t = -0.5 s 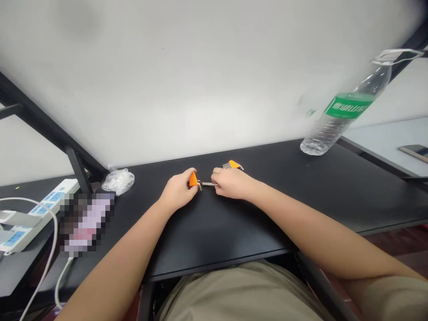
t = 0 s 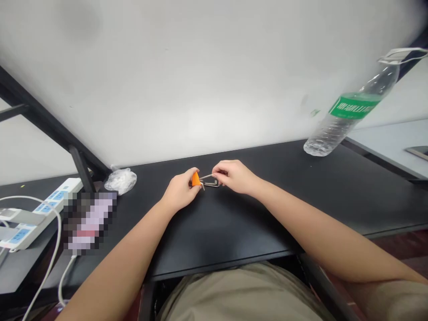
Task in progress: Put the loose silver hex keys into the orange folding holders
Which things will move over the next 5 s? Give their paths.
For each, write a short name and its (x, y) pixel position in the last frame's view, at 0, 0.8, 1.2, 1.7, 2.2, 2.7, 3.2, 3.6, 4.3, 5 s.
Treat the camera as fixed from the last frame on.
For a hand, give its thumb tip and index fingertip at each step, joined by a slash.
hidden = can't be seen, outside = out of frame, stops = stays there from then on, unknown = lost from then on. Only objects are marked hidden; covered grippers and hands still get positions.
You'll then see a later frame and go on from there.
right hand: (216, 175)/(215, 179) (209, 178)/(206, 182) (219, 189)/(219, 191) (220, 186)/(220, 188) (217, 177)/(215, 180) (211, 181)/(208, 185) (219, 183)/(217, 185) (223, 185)/(223, 188) (225, 188)/(224, 191) (218, 177)/(218, 182)

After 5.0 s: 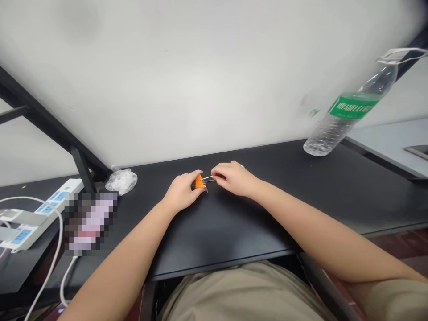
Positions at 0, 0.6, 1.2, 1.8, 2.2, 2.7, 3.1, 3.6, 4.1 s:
right hand: (218, 177)/(218, 182) (218, 176)/(217, 181) (218, 176)/(213, 180) (219, 175)/(213, 179) (216, 179)/(211, 183) stops

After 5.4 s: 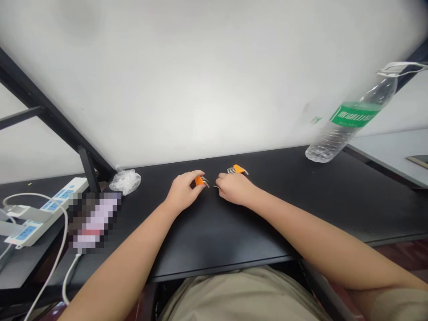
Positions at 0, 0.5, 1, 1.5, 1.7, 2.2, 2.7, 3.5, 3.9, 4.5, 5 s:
orange hex key holder: (199, 181) (200, 181) (204, 183) (204, 184) (205, 185) (206, 185) (206, 186) (204, 183) (206, 185) stops
thin silver hex key: (216, 186) (214, 184) (211, 180) stops
left hand: (202, 185)/(205, 173) (204, 188)/(202, 171) (207, 190)/(207, 176) (208, 191)/(207, 177) (208, 192)/(208, 178) (208, 193)/(210, 182) (209, 193)/(210, 179) (207, 191)/(206, 172) (208, 191)/(208, 180) stops
right hand: (222, 188)/(224, 190) (222, 187)/(222, 190) (218, 184)/(216, 185) (219, 182)/(217, 185) (219, 182)/(216, 186) (216, 181)/(209, 183) (216, 181)/(210, 184) (220, 185)/(219, 185) (219, 184)/(218, 186) (219, 183)/(216, 185) (213, 179)/(215, 182)

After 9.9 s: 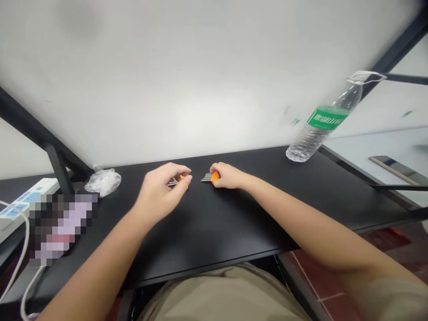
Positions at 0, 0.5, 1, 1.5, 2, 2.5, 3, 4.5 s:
orange hex key holder: (215, 177) (199, 191) (195, 194) (199, 193) (197, 196) (192, 198) (192, 200) (181, 193)
left hand: (191, 183)/(191, 177) (202, 199)/(198, 182) (202, 202)/(194, 194) (203, 202)/(197, 198) (206, 203)/(199, 197) (197, 204)/(195, 200) (197, 205)/(191, 202) (187, 199)/(186, 193)
right hand: (217, 183)/(211, 174) (197, 198)/(191, 187) (193, 183)/(193, 188) (196, 182)/(198, 184) (193, 186)/(195, 185) (197, 186)/(198, 191) (205, 189)/(204, 193) (211, 197)/(213, 193)

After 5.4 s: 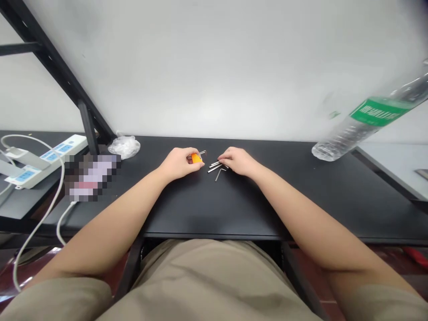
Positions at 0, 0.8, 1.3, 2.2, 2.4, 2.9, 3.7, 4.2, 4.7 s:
thin silver hex key: hidden (222, 153) (215, 163) hidden hidden hidden hidden hidden hidden
left hand: (203, 165)/(201, 159) (204, 167)/(203, 157) (205, 167)/(204, 156) (203, 167)/(202, 158) (204, 167)/(203, 157) (206, 171)/(207, 155) (206, 171)/(204, 160) (207, 166)/(202, 152) (206, 173)/(204, 159)
right hand: (223, 160)/(218, 161) (233, 156)/(230, 154) (223, 168)/(221, 165) (223, 157)/(221, 157) (223, 159)/(219, 160) (228, 164)/(219, 168) (225, 160)/(222, 163) (219, 172)/(217, 168) (224, 167)/(222, 162)

